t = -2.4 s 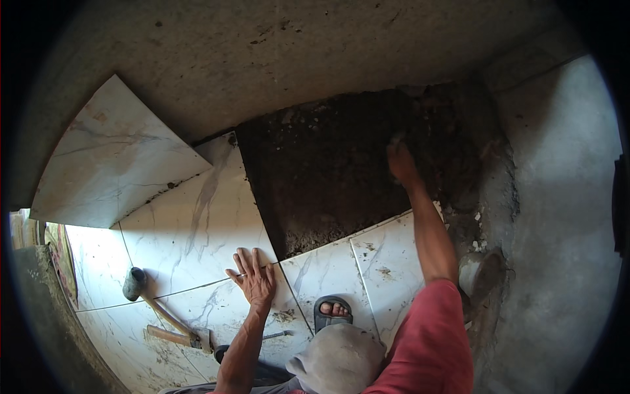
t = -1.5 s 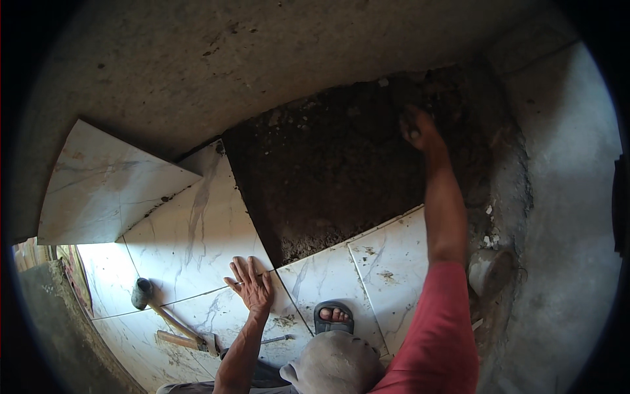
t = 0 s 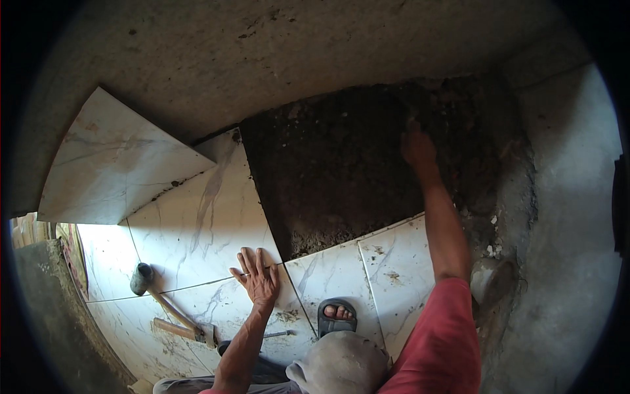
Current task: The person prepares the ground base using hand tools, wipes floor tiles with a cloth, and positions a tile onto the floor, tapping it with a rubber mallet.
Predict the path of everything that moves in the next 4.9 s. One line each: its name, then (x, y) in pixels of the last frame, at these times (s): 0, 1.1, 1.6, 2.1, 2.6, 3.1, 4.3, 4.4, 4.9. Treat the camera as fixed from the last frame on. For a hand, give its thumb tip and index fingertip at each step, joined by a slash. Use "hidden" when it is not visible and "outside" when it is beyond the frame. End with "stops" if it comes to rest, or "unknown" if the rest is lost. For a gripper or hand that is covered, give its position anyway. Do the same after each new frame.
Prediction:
metal trowel with wooden handle: (408, 113) (404, 116) (305, 335) (412, 146) (407, 131) (345, 196) (348, 124) (397, 113) (346, 128)
hatchet with wooden handle: (185, 332) (185, 332) (185, 332) (190, 326) (178, 350) (164, 347) (189, 351) (194, 350) (204, 352)
left hand: (271, 267)/(254, 251) (278, 264)/(263, 246) (261, 278)/(255, 261) (198, 335)/(194, 324) (191, 357)/(183, 348) (179, 361)/(167, 350) (204, 363)/(190, 352) (207, 362)/(193, 351) (217, 365)/(202, 353)
right hand: (392, 136)/(401, 126) (427, 128)/(427, 116) (316, 319)/(313, 316) (396, 179)/(409, 163) (398, 153)/(410, 145) (364, 216)/(367, 203) (369, 151)/(364, 128) (386, 144)/(388, 125) (359, 154)/(360, 129)

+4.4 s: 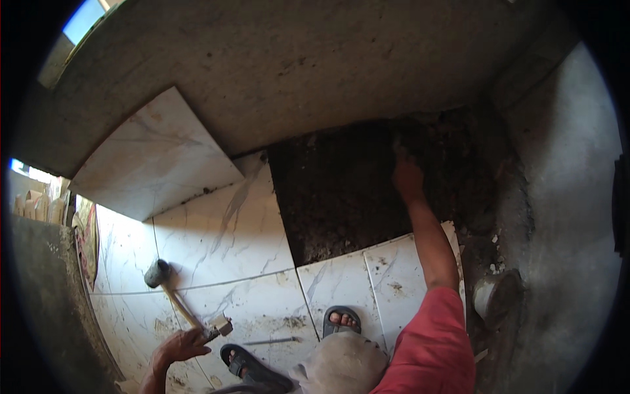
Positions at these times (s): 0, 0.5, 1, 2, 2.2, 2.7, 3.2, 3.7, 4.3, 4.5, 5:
metal trowel with wooden handle: (397, 141) (356, 153) (318, 168) (349, 196) (349, 196) (332, 191) (339, 193) (367, 190) stops
hatchet with wooden handle: (199, 340) (210, 342) (205, 340) (309, 272) (342, 240) (407, 243) (402, 181) (443, 178) (377, 142) (400, 156) (399, 164)
left hand: (210, 351)/(198, 341) (220, 354)/(207, 343) (222, 351)/(205, 341) (323, 281)/(307, 266) (349, 244)/(343, 229) (352, 218)/(363, 203) (355, 219)/(363, 207) (129, 72)/(144, 45) (169, 65)/(180, 34) (158, 65)/(167, 34) (141, 65)/(147, 37)
right hand: (391, 171)/(393, 154) (369, 179)/(369, 158) (327, 175)/(325, 169) (321, 306)/(316, 278) (331, 271)/(339, 244) (393, 258)/(397, 246) (395, 181)/(393, 176) (429, 153)/(437, 157) (374, 135)/(375, 136) (387, 150)/(384, 151) (386, 161)/(383, 161)

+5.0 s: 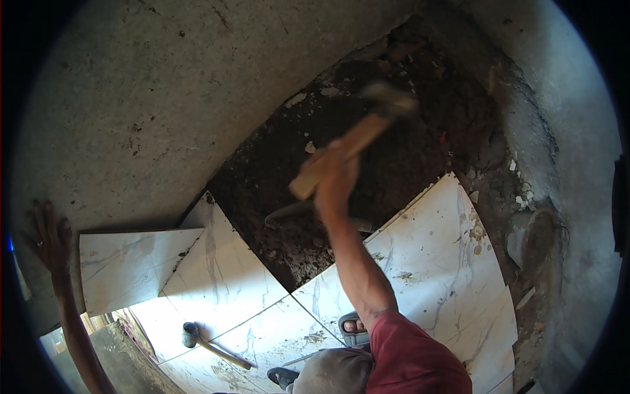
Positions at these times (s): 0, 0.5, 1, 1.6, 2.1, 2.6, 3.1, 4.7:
hatchet with wooden handle: (357, 138) (384, 121) (404, 114) (404, 80) (366, 76) (351, 78) (348, 109) (329, 272)
left hand: (60, 219)/(45, 202) (62, 220)/(46, 201) (62, 214)/(48, 197) (66, 208)/(54, 192) (60, 215)/(48, 201) (60, 218)/(48, 204) (60, 215)/(48, 199) (69, 202)/(53, 188)
right hand: (335, 145)/(334, 144) (358, 119)/(361, 115) (363, 99)/(365, 97) (375, 75)/(382, 74) (361, 74)/(363, 77) (340, 78)/(342, 79) (325, 115)/(326, 113) (356, 286)/(349, 267)

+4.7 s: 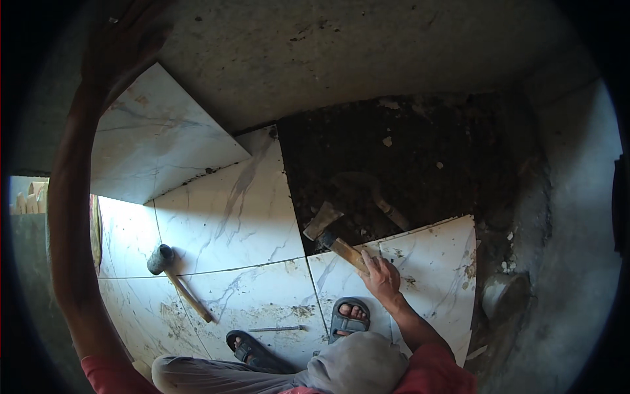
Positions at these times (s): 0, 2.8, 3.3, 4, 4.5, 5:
metal trowel with wooden handle: (374, 193) (436, 122) (502, 119) (311, 285) (274, 304) (281, 303)
hatchet with wooden handle: (345, 251) (360, 255) (360, 255) (360, 255) (360, 255) (353, 248)
right hand: (361, 274)/(365, 253) (449, 126)/(454, 123) (482, 124)/(491, 128) (327, 300)/(331, 290) (292, 315)/(292, 305) (354, 261)/(363, 244)

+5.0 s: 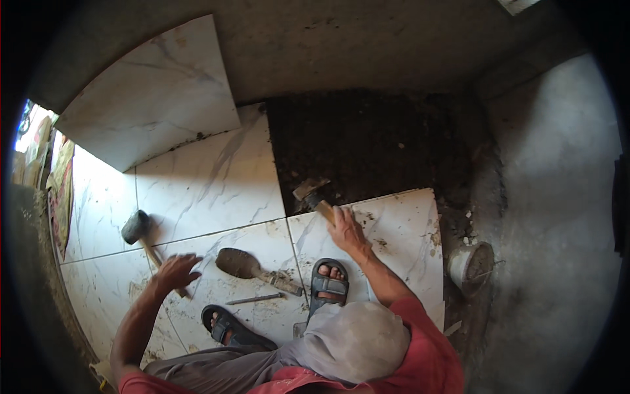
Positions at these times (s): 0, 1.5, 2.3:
metal trowel with wooden handle: (258, 272) (406, 154) (403, 136)
hatchet with wooden handle: (328, 213) (268, 237) (268, 237)
left hand: (199, 275)/(200, 258) (198, 285)/(183, 245) (197, 284)/(184, 247)
right hand: (328, 226)/(336, 211) (396, 175)/(406, 171) (393, 146)/(405, 135)

